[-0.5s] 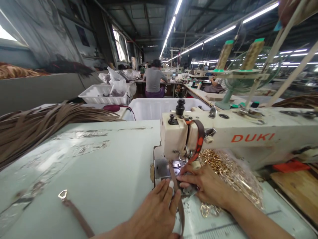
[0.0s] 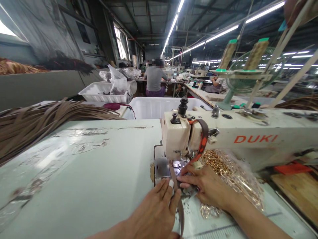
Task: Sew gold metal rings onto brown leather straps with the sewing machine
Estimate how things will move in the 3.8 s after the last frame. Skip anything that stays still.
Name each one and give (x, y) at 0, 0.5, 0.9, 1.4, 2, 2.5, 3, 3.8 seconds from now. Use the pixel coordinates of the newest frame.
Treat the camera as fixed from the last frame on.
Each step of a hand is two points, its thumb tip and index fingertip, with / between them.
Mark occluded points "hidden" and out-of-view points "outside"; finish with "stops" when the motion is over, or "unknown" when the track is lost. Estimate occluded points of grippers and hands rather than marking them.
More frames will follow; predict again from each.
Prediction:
brown leather strap with gold clasps: (177, 194) (171, 169) (175, 188) (181, 209) (179, 204) (175, 185) (172, 170) (172, 168)
left hand: (182, 233)/(180, 191) (178, 203)/(177, 191) (183, 236)/(179, 191) outside/(181, 194) (183, 236)/(181, 196) (178, 201)/(185, 204) unknown
right hand: (186, 184)/(178, 183) (185, 186)/(174, 182) (184, 185)/(176, 182) (185, 188)/(177, 182) (184, 190)/(178, 184) (185, 191)/(179, 188) (184, 184)/(178, 182) (185, 183)/(182, 180)

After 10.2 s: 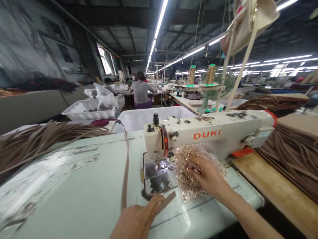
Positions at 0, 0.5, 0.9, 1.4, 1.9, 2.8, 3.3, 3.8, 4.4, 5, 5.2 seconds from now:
brown leather strap: hidden (118, 188) (123, 187) (119, 190) (122, 190) (119, 190) (120, 187) (121, 185) (117, 184) (128, 162) (130, 156)
gold metal ring clasp: hidden (170, 193) (169, 197) (164, 203) (161, 212) (157, 213) (159, 209) (163, 207) (165, 208) (160, 183) (158, 182)
small metal thread snips: (194, 169) (189, 202) (189, 214) (188, 213) (188, 212) (171, 219) (178, 215) (182, 220) (180, 210) (167, 182) hidden
right hand: (187, 169)/(190, 173) (178, 196)/(180, 202) (177, 206)/(176, 210) (173, 208)/(177, 215) (173, 214)/(177, 221) (163, 221)/(155, 221) (162, 212)/(153, 203) (168, 213)/(161, 204) (164, 212)/(166, 214) (161, 188)/(167, 191) (161, 181)/(158, 182)

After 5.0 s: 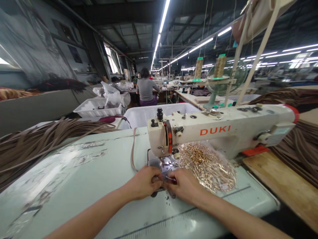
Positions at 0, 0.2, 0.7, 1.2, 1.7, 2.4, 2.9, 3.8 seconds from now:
brown leather strap: (132, 157) (134, 152) (139, 154) hidden hidden hidden hidden hidden
gold metal ring clasp: (164, 179) (162, 179) hidden hidden hidden (164, 176) (162, 172) (162, 171)
left hand: (159, 183)/(160, 185) (157, 175)/(159, 177) (157, 181)/(162, 180) (159, 169)/(162, 166) (155, 169)/(164, 165) (159, 169)/(163, 166) (157, 168)/(163, 164) (159, 163)/(162, 163)
right hand: (165, 185)/(172, 188) (165, 178)/(163, 179) (167, 177)/(162, 181) (169, 169)/(163, 169) (171, 171)/(168, 173) (172, 171)/(166, 169) (173, 162)/(172, 164) (165, 177)/(166, 168)

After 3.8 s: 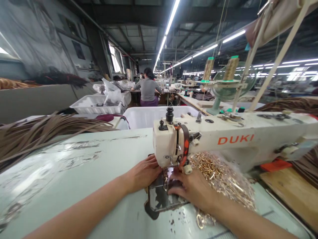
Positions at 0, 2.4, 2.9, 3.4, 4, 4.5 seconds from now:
brown leather strap: hidden hidden (134, 157) (109, 193) (107, 189) (122, 189)

